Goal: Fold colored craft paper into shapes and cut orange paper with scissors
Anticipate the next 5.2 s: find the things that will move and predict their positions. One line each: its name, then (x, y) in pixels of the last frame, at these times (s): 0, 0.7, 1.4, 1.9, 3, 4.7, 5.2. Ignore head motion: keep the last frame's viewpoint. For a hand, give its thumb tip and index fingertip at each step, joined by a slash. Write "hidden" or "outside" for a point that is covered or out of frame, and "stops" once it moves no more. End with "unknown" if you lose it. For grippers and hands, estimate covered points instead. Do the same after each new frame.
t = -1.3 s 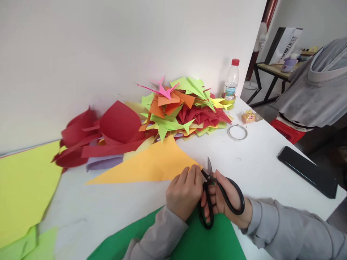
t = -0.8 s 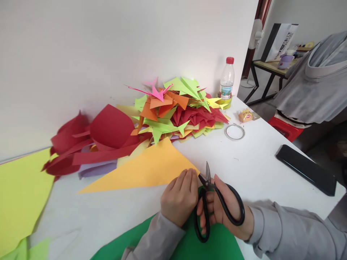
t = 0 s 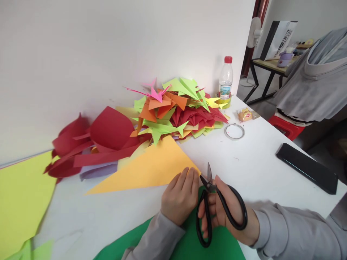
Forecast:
black-handled scissors: (214, 197) (214, 197) (217, 192) (213, 218) (227, 174) (235, 156) (226, 164)
orange paper square: (153, 167) (149, 167) (159, 165) (191, 195) (191, 152) hidden (183, 171)
orange paper strip: hidden hidden (183, 181) (165, 207) (151, 176) hidden (115, 254)
left hand: (195, 180)/(197, 172) (193, 183)/(199, 171) (181, 196)/(197, 180) (142, 223)/(151, 207) (186, 170)/(186, 159) unknown
right hand: (216, 173)/(200, 216) (215, 173)/(199, 217) (212, 185)/(199, 177) (201, 239)/(196, 181) (226, 160)/(213, 161) (243, 142)/(229, 149) (225, 165)/(215, 149)

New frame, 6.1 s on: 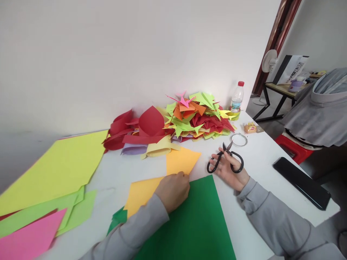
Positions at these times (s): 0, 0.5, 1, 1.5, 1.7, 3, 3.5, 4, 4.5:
black-handled scissors: (226, 156) (233, 152) (229, 155) (213, 182) (215, 183) (218, 227) (217, 225) (216, 224) (214, 223)
orange paper square: (182, 162) (197, 157) (202, 163) stops
orange paper strip: (142, 195) (138, 201) (152, 205) (163, 210) (165, 194) (178, 189) (179, 190) (176, 190) (175, 190)
left hand: (184, 181)/(183, 186) (187, 166)/(192, 167) (187, 222)/(184, 218) (148, 213)/(136, 221) (160, 185)/(151, 182) (187, 200)/(198, 193) (187, 200)/(197, 191) (187, 200)/(198, 190) (187, 201)/(199, 194)
right hand: (224, 152)/(220, 149) (230, 148)/(229, 146) (225, 150)/(224, 151) (206, 176)/(202, 180) (208, 175)/(202, 184) (211, 217)/(209, 229) (210, 214)/(211, 223) (208, 214)/(210, 220) (206, 213)/(210, 221)

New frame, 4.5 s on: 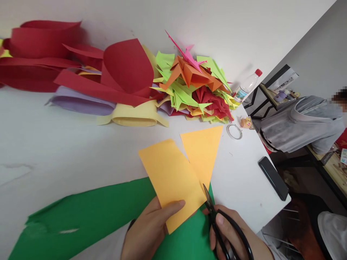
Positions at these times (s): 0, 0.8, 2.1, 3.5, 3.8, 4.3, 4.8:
black-handled scissors: (218, 222) (217, 222) (217, 221) (217, 221) (223, 225) (233, 225) (240, 159)
orange paper strip: (171, 182) (171, 182) (172, 183) (170, 182) (163, 177) (164, 175) (171, 173)
left hand: (190, 199)/(195, 186) (189, 200)/(196, 187) (190, 200)/(195, 186) (188, 198)/(191, 180) (181, 192)/(180, 173) (181, 194)/(175, 173) (189, 200)/(184, 189)
right hand: (220, 215)/(204, 215) (218, 217)/(206, 235) (216, 219)/(205, 218) (216, 224)/(203, 219) (226, 222)/(208, 221) (232, 216)/(218, 206) (239, 164)/(242, 154)

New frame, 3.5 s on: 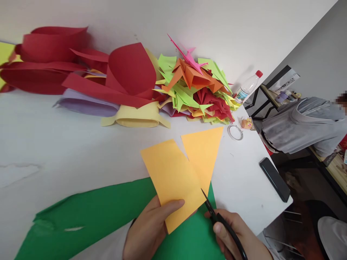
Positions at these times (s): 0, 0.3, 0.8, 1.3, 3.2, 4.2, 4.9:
black-handled scissors: (218, 222) (224, 225) (233, 226) (241, 159) (243, 146) stops
orange paper square: (204, 150) (204, 153) (204, 153) (204, 153) (199, 152) (195, 155) (201, 155)
orange paper strip: (172, 182) (165, 177) (165, 176) (174, 175) outside stops
left hand: (189, 198)/(192, 180) (183, 192)/(181, 174) (182, 194)/(176, 173) (190, 200)/(186, 190) unknown
right hand: (216, 224)/(204, 220) (227, 222)/(209, 222) (233, 217)/(219, 206) (240, 164)/(243, 155) (213, 149)/(212, 144) (198, 162)/(205, 145) (196, 179)/(198, 160)

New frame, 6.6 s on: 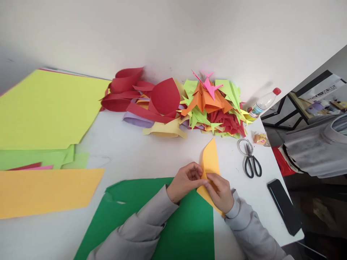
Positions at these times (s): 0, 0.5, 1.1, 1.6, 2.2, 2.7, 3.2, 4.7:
orange paper square: (210, 170) (210, 170) (211, 171) (214, 176) (208, 173) (203, 168) (201, 169) (194, 178)
left hand: (209, 181)/(201, 174) (208, 177)/(201, 174) (205, 177)/(198, 177) (201, 178)/(197, 178) (172, 171)/(171, 170) (163, 167)/(158, 166) (161, 166)/(157, 165) (159, 164)/(156, 165)
right hand: (206, 183)/(202, 178) (208, 182)/(202, 179) (210, 181)/(205, 179) (226, 171)/(224, 173) (243, 165)/(243, 167) (242, 165)/(243, 167) (241, 164)/(242, 167) (229, 163)/(230, 163)

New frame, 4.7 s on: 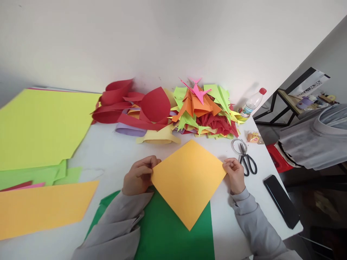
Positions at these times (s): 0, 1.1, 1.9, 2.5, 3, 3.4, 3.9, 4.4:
orange paper square: (189, 181) (191, 181) (188, 189) (185, 201) (187, 199) stops
left hand: (152, 170)/(150, 171) (172, 166)/(163, 165) (166, 164)/(162, 164) (200, 179)/(201, 163) (201, 173)/(200, 154) stops
right hand: (223, 163)/(225, 163) (206, 178)/(204, 166) (178, 227)/(172, 194) (182, 219)/(173, 206) (184, 212)/(177, 202) (198, 179)/(201, 162) (195, 183)/(199, 162) (195, 183)/(199, 162)

